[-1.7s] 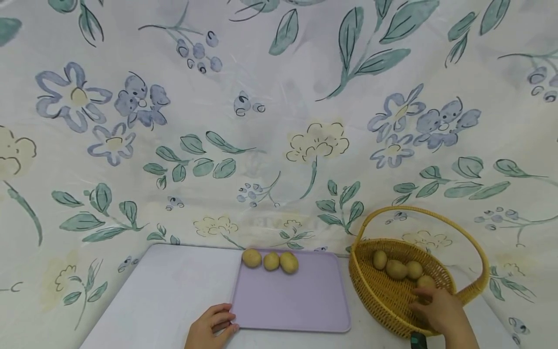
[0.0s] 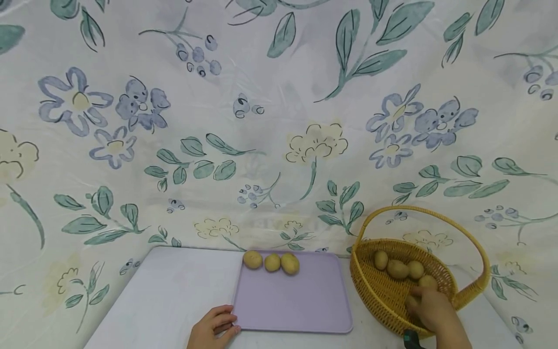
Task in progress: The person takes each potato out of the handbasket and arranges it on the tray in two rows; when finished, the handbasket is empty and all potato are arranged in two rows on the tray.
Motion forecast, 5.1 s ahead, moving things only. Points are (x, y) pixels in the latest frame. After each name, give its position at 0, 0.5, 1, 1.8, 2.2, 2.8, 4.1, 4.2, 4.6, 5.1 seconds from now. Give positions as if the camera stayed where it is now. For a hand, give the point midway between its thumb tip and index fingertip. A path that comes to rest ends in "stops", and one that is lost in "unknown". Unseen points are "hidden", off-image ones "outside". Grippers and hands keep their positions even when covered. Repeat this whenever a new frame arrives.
yellow-brown potato: (414, 304) (414, 303) (411, 292) (397, 281) (392, 277) (384, 271) (364, 264) (362, 263) (350, 261) (343, 259)
right hand: (404, 299) (404, 298) (396, 288) (387, 276) (382, 272) (375, 267) (354, 262) (353, 261) (341, 258) (333, 257)

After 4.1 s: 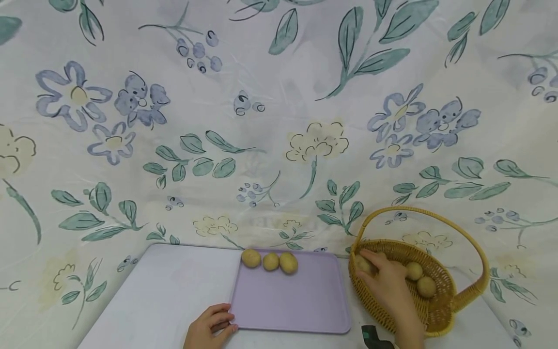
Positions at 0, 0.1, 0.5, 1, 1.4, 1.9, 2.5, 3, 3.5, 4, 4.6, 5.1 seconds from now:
yellow-brown potato: (363, 265) (361, 264) (349, 261) (342, 259) (334, 258) (328, 257) (318, 258) (313, 258) (309, 258) (308, 260) stops
right hand: (353, 262) (352, 262) (340, 258) (332, 257) (324, 256) (316, 256) (306, 256) (302, 256) (298, 257) (298, 260) stops

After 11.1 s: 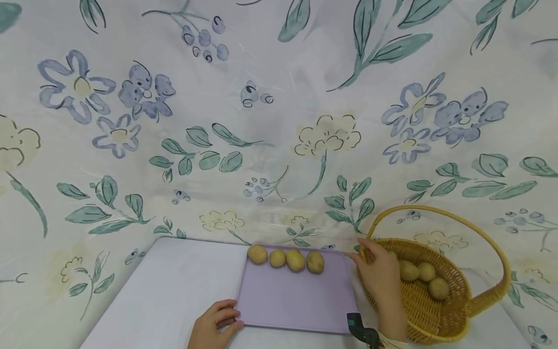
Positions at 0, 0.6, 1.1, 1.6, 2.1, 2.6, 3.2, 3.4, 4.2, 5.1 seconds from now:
yellow-brown potato: (439, 288) (439, 288) (439, 288) (439, 288) (439, 288) (437, 284) (436, 284) (435, 284) (436, 283) (420, 288)
right hand: (348, 246) (382, 251) (414, 259) (426, 262) (424, 269) (420, 274) (423, 278) (424, 282) (425, 276) (412, 277)

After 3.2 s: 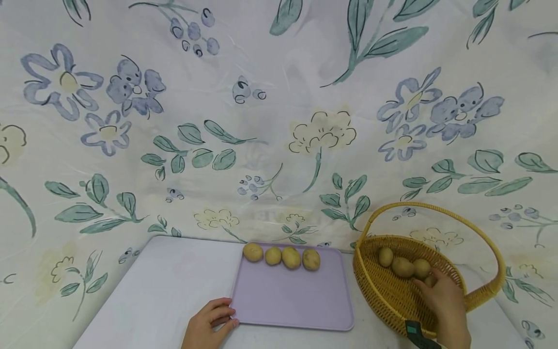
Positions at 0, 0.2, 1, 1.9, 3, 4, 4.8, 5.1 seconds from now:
yellow-brown potato: (431, 281) (430, 281) (431, 280) (415, 285) (402, 288) (400, 288) (400, 286) (402, 282)
right hand: (419, 275) (419, 279) (420, 273) (407, 274) (393, 276) (389, 279) (390, 278) (392, 275)

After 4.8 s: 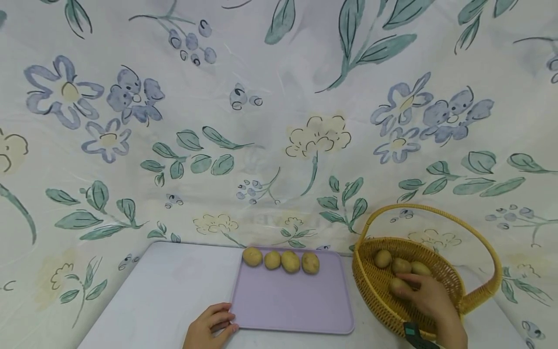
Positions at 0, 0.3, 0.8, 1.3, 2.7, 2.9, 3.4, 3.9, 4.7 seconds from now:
yellow-brown potato: (398, 287) (400, 283) (402, 278) (401, 272) (383, 261) (380, 261) (369, 259) (358, 259) (327, 260)
right hand: (389, 280) (391, 276) (393, 272) (392, 268) (375, 259) (371, 258) (361, 257) (350, 256) (317, 258)

